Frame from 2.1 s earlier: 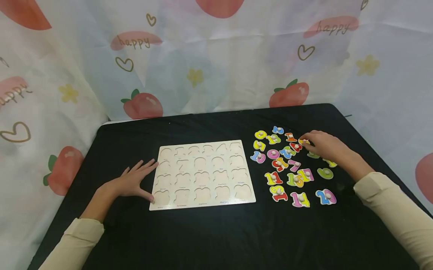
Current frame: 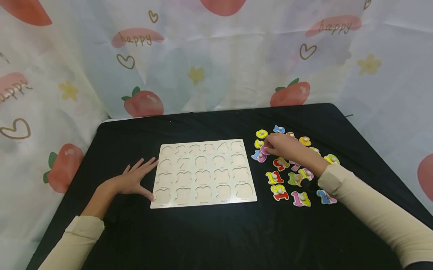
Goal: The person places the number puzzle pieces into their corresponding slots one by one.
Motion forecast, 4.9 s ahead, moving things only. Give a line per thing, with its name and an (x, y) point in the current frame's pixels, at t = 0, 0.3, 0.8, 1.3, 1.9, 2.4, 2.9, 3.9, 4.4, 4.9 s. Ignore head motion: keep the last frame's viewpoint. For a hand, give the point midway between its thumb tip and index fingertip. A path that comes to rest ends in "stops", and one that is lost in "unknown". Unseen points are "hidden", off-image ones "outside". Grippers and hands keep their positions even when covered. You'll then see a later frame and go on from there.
pink number 0 puzzle piece: (265, 150) (257, 148) (247, 147) (241, 145) (233, 146) (223, 145) (217, 146) (200, 148) (192, 151) (182, 152)
right hand: (273, 150) (265, 148) (255, 146) (248, 145) (239, 146) (231, 145) (224, 147) (208, 147) (200, 149) (189, 150)

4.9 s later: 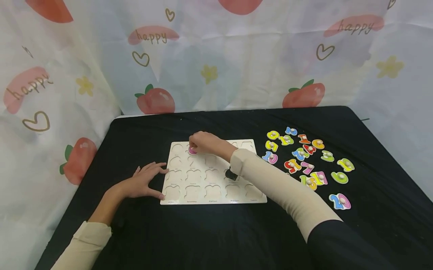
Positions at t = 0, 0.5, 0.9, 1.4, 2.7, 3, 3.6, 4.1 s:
pink number 0 puzzle piece: (193, 151) (185, 151) (180, 150) stops
right hand: (200, 148) (192, 150) (187, 148) (183, 147) (188, 142) (203, 139) (240, 137) (281, 136)

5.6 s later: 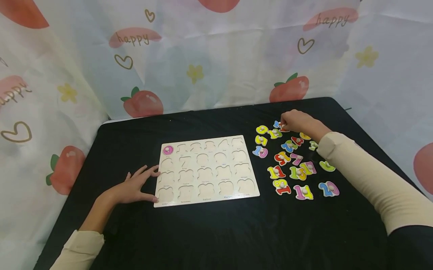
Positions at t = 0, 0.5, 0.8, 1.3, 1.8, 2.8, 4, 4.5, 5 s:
orange number 1 puzzle piece: (284, 128) (269, 129) (259, 131) (247, 136) (238, 139) (219, 143) (199, 147) (195, 148) (195, 148)
right hand: (291, 127) (276, 130) (267, 131) (253, 135) (244, 139) (225, 143) (206, 146) (203, 148) (202, 148)

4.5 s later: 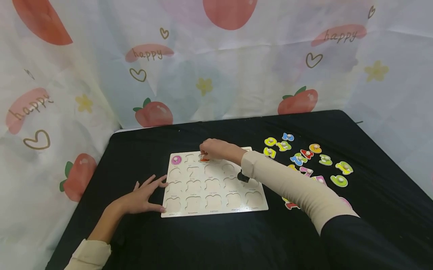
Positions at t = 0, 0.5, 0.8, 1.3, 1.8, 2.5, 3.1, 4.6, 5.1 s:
orange number 1 puzzle piece: (204, 157) (203, 158) (204, 158) (203, 158) (204, 159) (196, 160) (189, 160) stops
right hand: (211, 158) (210, 158) (210, 158) (211, 158) (210, 159) (203, 159) (196, 160) (263, 135) (296, 135)

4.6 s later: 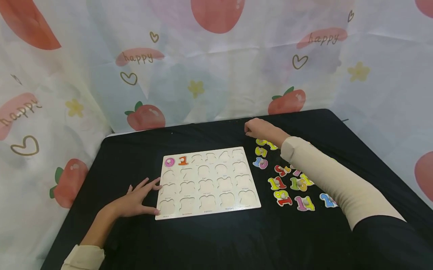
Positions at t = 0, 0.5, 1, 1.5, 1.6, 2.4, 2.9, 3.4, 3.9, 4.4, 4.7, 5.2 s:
blue number 2 puzzle piece: (278, 136) (278, 136) (277, 137) (274, 134) (272, 133) (252, 137) (241, 142) (231, 149) (216, 157) (208, 159) (205, 159) (200, 159)
right hand: (254, 134) (286, 134) (287, 135) (284, 133) (282, 133) (263, 136) (249, 140) (237, 147) (223, 155) (214, 159) (211, 158) (206, 157)

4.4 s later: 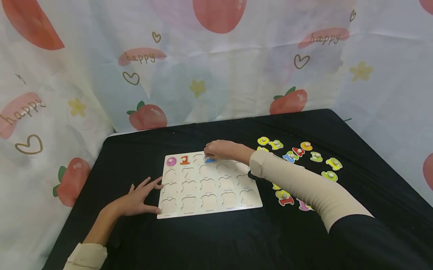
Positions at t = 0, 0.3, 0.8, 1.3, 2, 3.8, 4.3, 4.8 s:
blue number 2 puzzle piece: (210, 159) (206, 159) (201, 159) stops
right hand: (215, 158) (212, 158) (208, 157) (205, 157) (214, 152) (297, 147) unknown

